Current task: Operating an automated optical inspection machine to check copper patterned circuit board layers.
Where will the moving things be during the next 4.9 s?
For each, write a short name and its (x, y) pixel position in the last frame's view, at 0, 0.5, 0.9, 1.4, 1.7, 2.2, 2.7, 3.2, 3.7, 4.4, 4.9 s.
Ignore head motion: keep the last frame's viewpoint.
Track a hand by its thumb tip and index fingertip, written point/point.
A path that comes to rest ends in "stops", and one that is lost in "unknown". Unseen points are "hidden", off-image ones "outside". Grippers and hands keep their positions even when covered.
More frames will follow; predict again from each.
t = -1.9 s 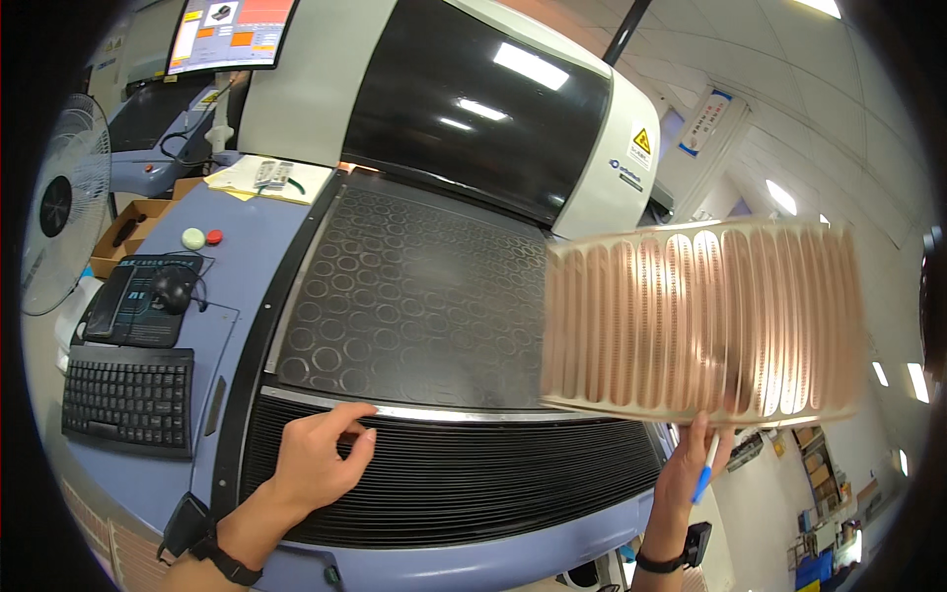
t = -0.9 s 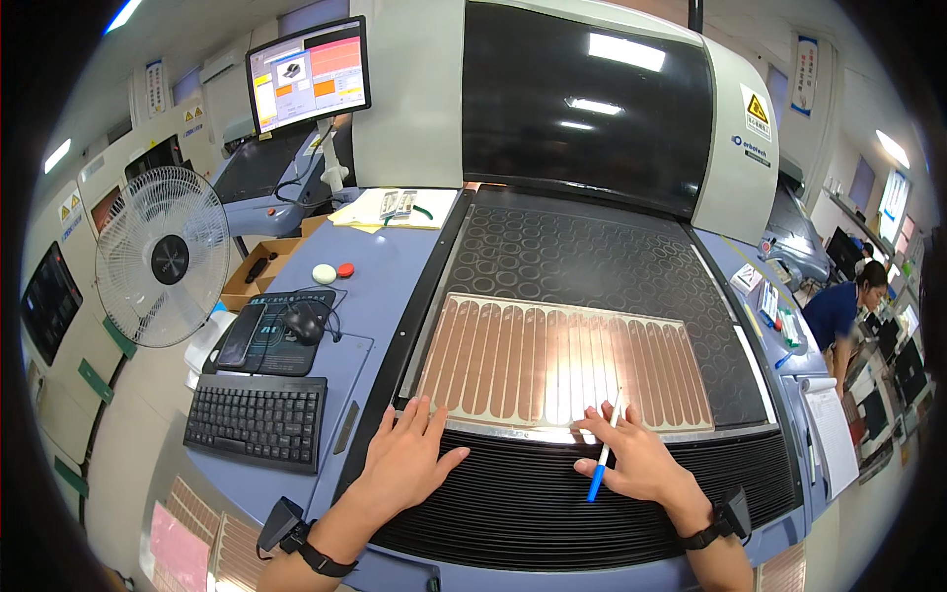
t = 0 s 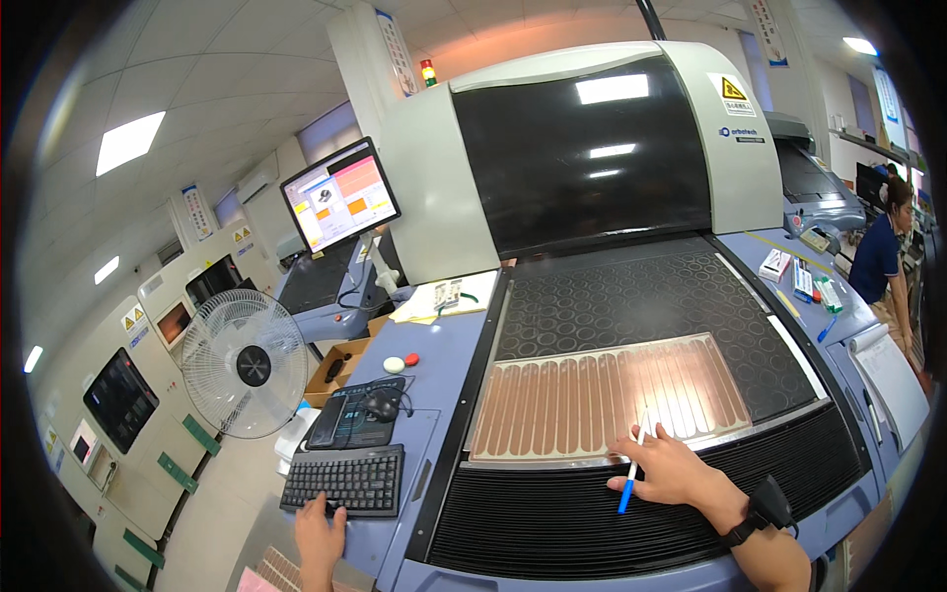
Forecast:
copper patterned circuit sheet: (610, 398) (582, 392) (582, 392) hidden hidden hidden hidden hidden hidden hidden hidden
white pen with blue cap: (633, 466) (629, 493) (629, 511) (634, 513) stops
left hand: (339, 512)/(317, 496) (560, 498)/(561, 473) (579, 511)/(578, 499) (584, 516)/(585, 503) (584, 518)/(585, 506) (596, 521)/(593, 514) (599, 522)/(590, 518) (602, 520)/(599, 511) (597, 521)/(588, 519) (600, 519)/(592, 518) (600, 519)/(594, 515)
right hand: (612, 486)/(618, 456) (600, 509)/(596, 479) (601, 530)/(590, 502) (610, 529)/(598, 507) (615, 526)/(603, 509) (623, 526)/(618, 513) stops

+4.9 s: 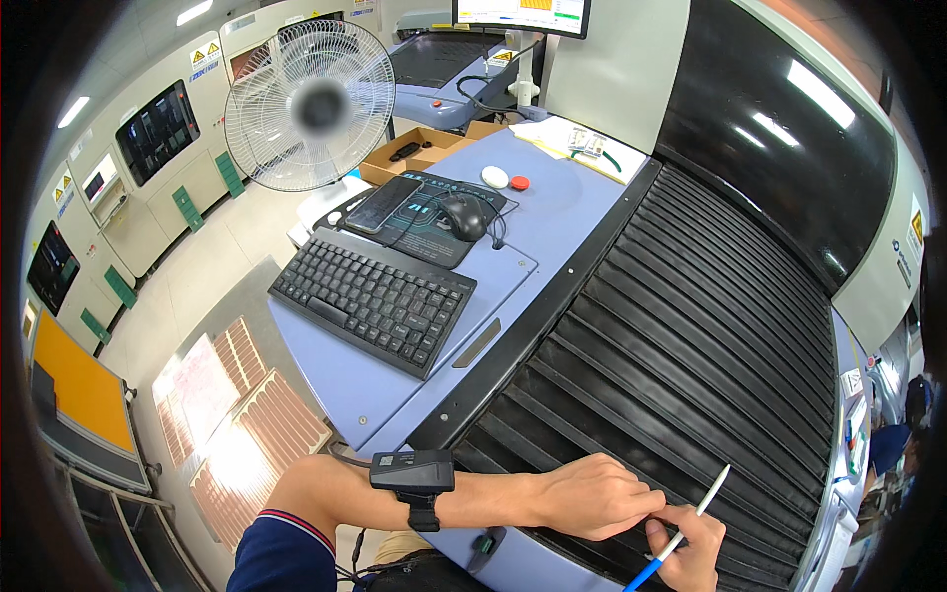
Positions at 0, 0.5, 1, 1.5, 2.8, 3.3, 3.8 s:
copper patterned circuit sheet: hidden hidden hidden hidden (689, 366) (691, 356) (864, 284)
left hand: (645, 513)/(644, 506) (642, 515)/(642, 508) (641, 514)/(641, 505) (640, 514)/(640, 506) (626, 381)/(622, 326) (641, 349)/(621, 307) (676, 377)/(667, 298)
right hand: (651, 524)/(657, 512) (651, 523)/(657, 513) (651, 524)/(656, 513) (649, 525)/(654, 513) (765, 461)/(774, 445) (722, 461)/(738, 443) (852, 398)/(855, 387)

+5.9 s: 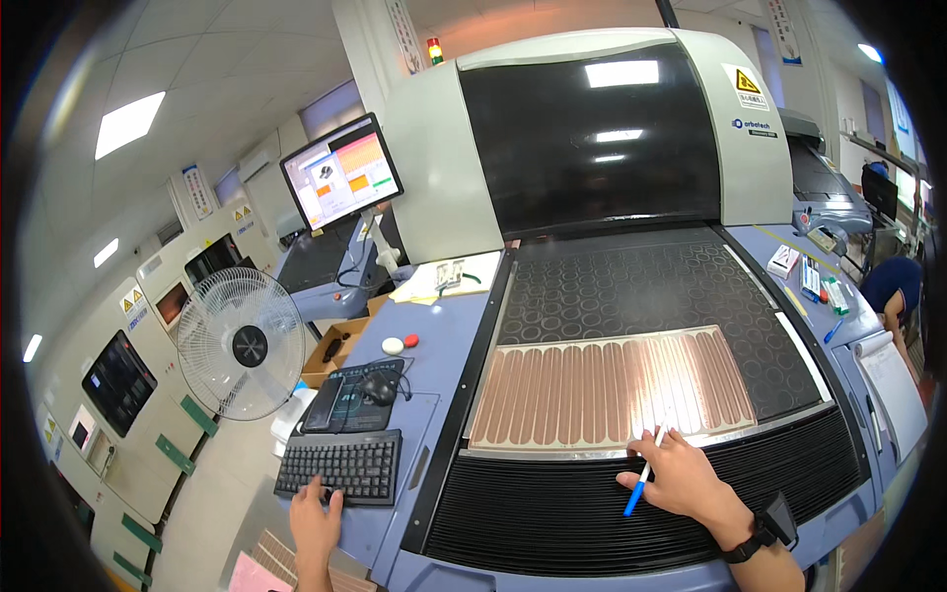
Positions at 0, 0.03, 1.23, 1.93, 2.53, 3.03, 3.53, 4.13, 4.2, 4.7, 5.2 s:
copper patterned circuit sheet: (613, 392) (615, 392) (543, 253) stops
left hand: (342, 495)/(324, 481) (336, 496)/(320, 484) (600, 499)/(599, 485) stops
right hand: (621, 482)/(639, 451) (622, 481)/(640, 451) (614, 503)/(608, 489) stops

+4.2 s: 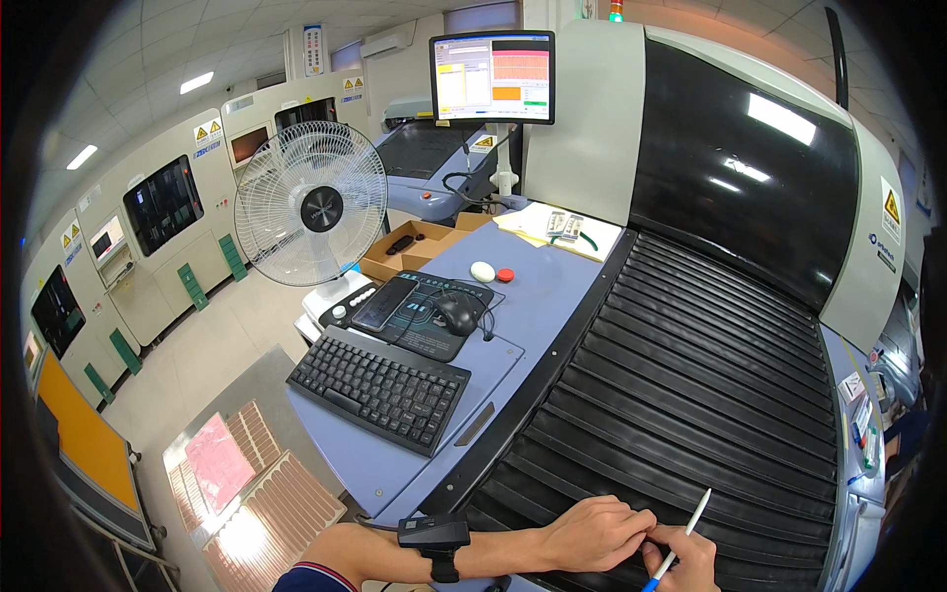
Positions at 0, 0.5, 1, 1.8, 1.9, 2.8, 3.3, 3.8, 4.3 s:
copper patterned circuit sheet: (702, 268) (702, 268) (702, 268) (702, 268) (702, 268) (702, 268) (702, 268) (669, 411) (608, 411)
white pen with blue cap: (679, 540) (678, 541) (679, 542) (680, 544) (680, 543) (716, 516) hidden hidden hidden
left hand: (640, 536)/(644, 526) (639, 538)/(642, 528) (639, 537)/(644, 525) (640, 539)/(644, 529) (640, 539)/(643, 529) (640, 521)/(655, 514) (623, 448)/(625, 392) (608, 413)/(595, 382) (642, 495)/(621, 439)

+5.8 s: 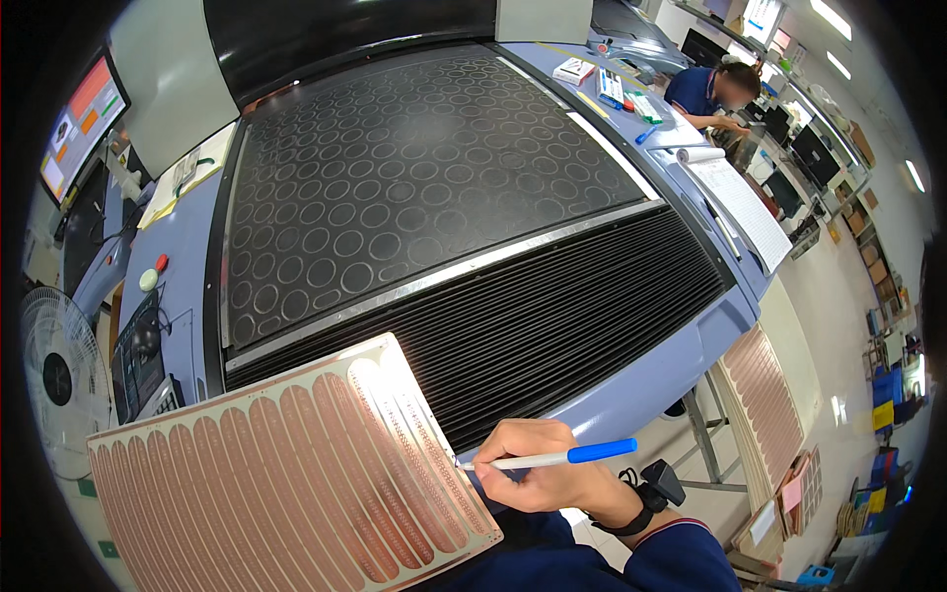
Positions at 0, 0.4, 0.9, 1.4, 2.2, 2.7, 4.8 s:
copper patterned circuit sheet: hidden (280, 508) outside outside outside outside hidden
white pen with blue cap: (550, 457) (570, 438) (559, 420) (529, 413) hidden hidden (863, 459)
copper patterned circuit sheet: (761, 397) (761, 397) hidden hidden hidden hidden (870, 241)
right hand: (475, 466)/(485, 464) (499, 454)/(509, 446) (537, 427)/(545, 413) (541, 411)/(553, 400) (539, 409)/(550, 397) (537, 407)/(548, 398) (886, 387)/(877, 376)

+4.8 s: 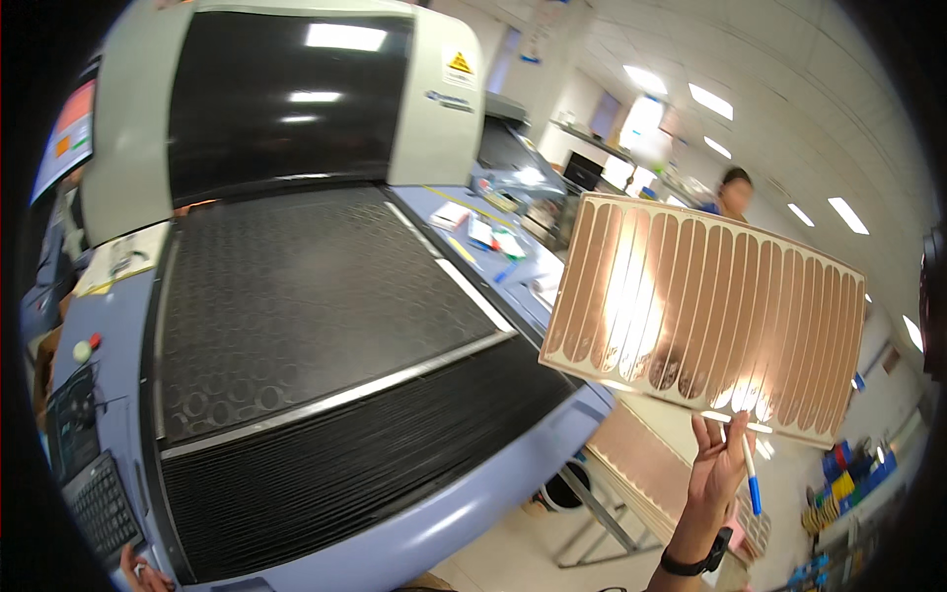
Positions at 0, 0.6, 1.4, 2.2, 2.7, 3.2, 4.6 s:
white pen with blue cap: (749, 474) (591, 407) (457, 470) (519, 442) (424, 266) (284, 337) (310, 454)
copper patterned circuit sheet: (703, 314) (484, 216) (377, 267) (327, 342) (284, 241) (259, 290) (269, 359)
left hand: (149, 566)/(124, 543) (155, 568)/(141, 548) (148, 569)/(133, 546) (161, 571)/(147, 554) (159, 569)/(149, 553) (159, 569)/(150, 553) (207, 472)/(179, 443)
right hand: (749, 415)/(737, 411) (546, 341)/(532, 337) (401, 389)/(358, 395) (476, 396)/(457, 391) (390, 185)/(400, 177) (271, 330)/(265, 286) (288, 459)/(285, 417)

